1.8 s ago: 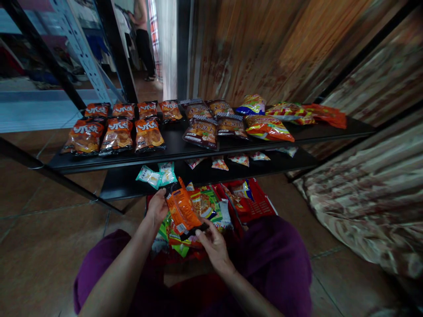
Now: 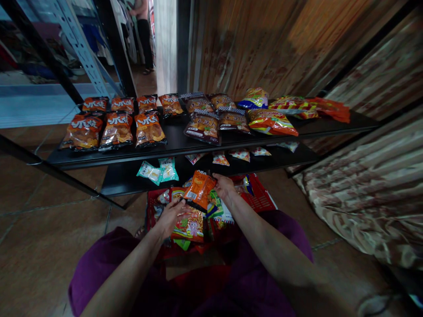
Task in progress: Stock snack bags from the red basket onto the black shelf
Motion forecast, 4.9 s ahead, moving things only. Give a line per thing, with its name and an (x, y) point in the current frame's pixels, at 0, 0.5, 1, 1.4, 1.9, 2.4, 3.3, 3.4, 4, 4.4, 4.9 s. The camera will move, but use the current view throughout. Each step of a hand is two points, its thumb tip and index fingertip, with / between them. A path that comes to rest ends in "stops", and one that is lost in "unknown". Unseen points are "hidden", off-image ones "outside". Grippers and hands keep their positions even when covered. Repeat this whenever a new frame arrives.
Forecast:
orange and black snack bag: (200, 190) (194, 191) (195, 189) (195, 190) (194, 187) (195, 187) (185, 188) (184, 188) (192, 189) (188, 203) (181, 203)
left hand: (187, 200)/(183, 202) (186, 197)/(181, 197) (188, 198)/(182, 197) (189, 200)/(183, 199) (189, 199)/(184, 198) (188, 195)/(189, 196) (185, 197)/(185, 194) (184, 197)/(184, 194) (198, 213)/(195, 195) (174, 183)/(179, 184) (169, 184)/(172, 183)
right hand: (211, 175)/(215, 175) (209, 176)/(212, 176) (208, 172)/(210, 174) (207, 173)/(209, 176) (198, 185)/(201, 175) (199, 186)/(198, 177) (197, 194)/(194, 188) (196, 196)/(192, 189) (194, 200)/(194, 191) (199, 210)/(198, 195) (191, 211)/(193, 204)

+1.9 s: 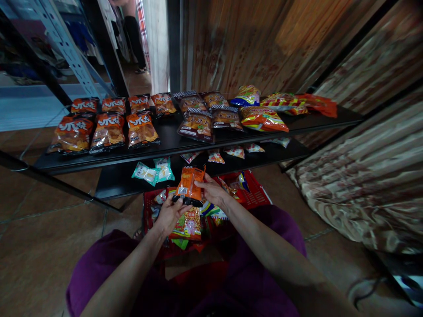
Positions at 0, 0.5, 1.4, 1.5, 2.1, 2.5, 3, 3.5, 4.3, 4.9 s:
orange and black snack bag: (190, 186) (190, 186) (180, 187) (179, 187) (187, 188) (183, 202) (177, 202) (179, 205) (184, 203) (184, 206)
left hand: (185, 198)/(179, 197) (184, 194)/(184, 195) (180, 196)/(180, 194) (180, 196)/(180, 193) (194, 212)/(190, 194) (169, 183)/(175, 184) (164, 184)/(167, 183) (168, 183)/(164, 182) (165, 182)/(164, 187) (170, 186)/(168, 185)
right hand: (193, 184)/(196, 174) (194, 185)/(193, 176) (192, 193)/(189, 187) (191, 195)/(188, 188) (189, 199)/(189, 190) (194, 209)/(194, 193) (187, 210)/(188, 203) (192, 211)/(193, 206) (199, 209)/(205, 212) (203, 210)/(201, 209)

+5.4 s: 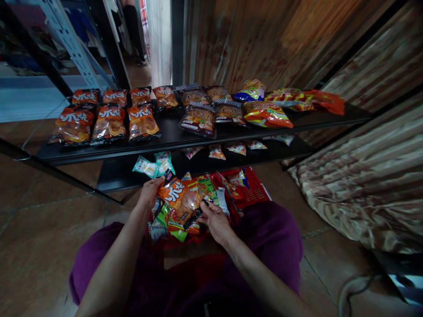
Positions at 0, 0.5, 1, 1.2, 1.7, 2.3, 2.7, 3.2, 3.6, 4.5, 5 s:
orange and black snack bag: (181, 200) (186, 196) (180, 196) (179, 197) (184, 196) (183, 195) (179, 194) (181, 200) (191, 189) (196, 193) (186, 141)
left hand: (166, 177)/(164, 181) (166, 177)/(170, 178) (165, 179)/(164, 180) (164, 179)/(164, 181) (166, 179)/(170, 182) (165, 179)/(173, 182) (163, 177)/(164, 176) (167, 178)/(168, 180) (183, 190)/(184, 188) (196, 210)/(195, 198) (189, 159)/(180, 145)
right hand: (201, 202)/(199, 204) (202, 199)/(208, 204) (190, 210)/(199, 210) (189, 209)/(196, 210) (190, 205)/(198, 208) (187, 207)/(197, 207) (198, 200)/(200, 201) (189, 206)/(187, 206) (198, 196)/(198, 197) (205, 193)/(201, 193) (197, 137)/(190, 138)

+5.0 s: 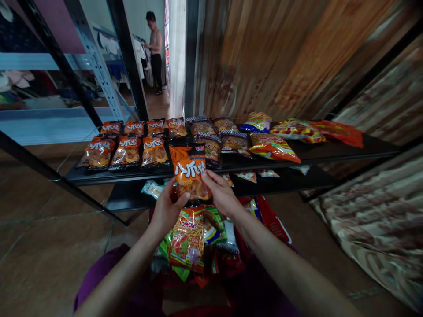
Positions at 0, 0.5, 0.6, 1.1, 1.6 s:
orange and black snack bag: (190, 174) (180, 141) (184, 142) stops
left hand: (191, 192)/(185, 177) (179, 150)/(177, 146) (185, 152)/(182, 147) (189, 151)/(188, 147) (187, 149)/(179, 142)
right hand: (200, 172)/(194, 171) (185, 136)/(182, 142) (189, 139)/(188, 145) (192, 140)/(192, 143) (189, 141)/(187, 143)

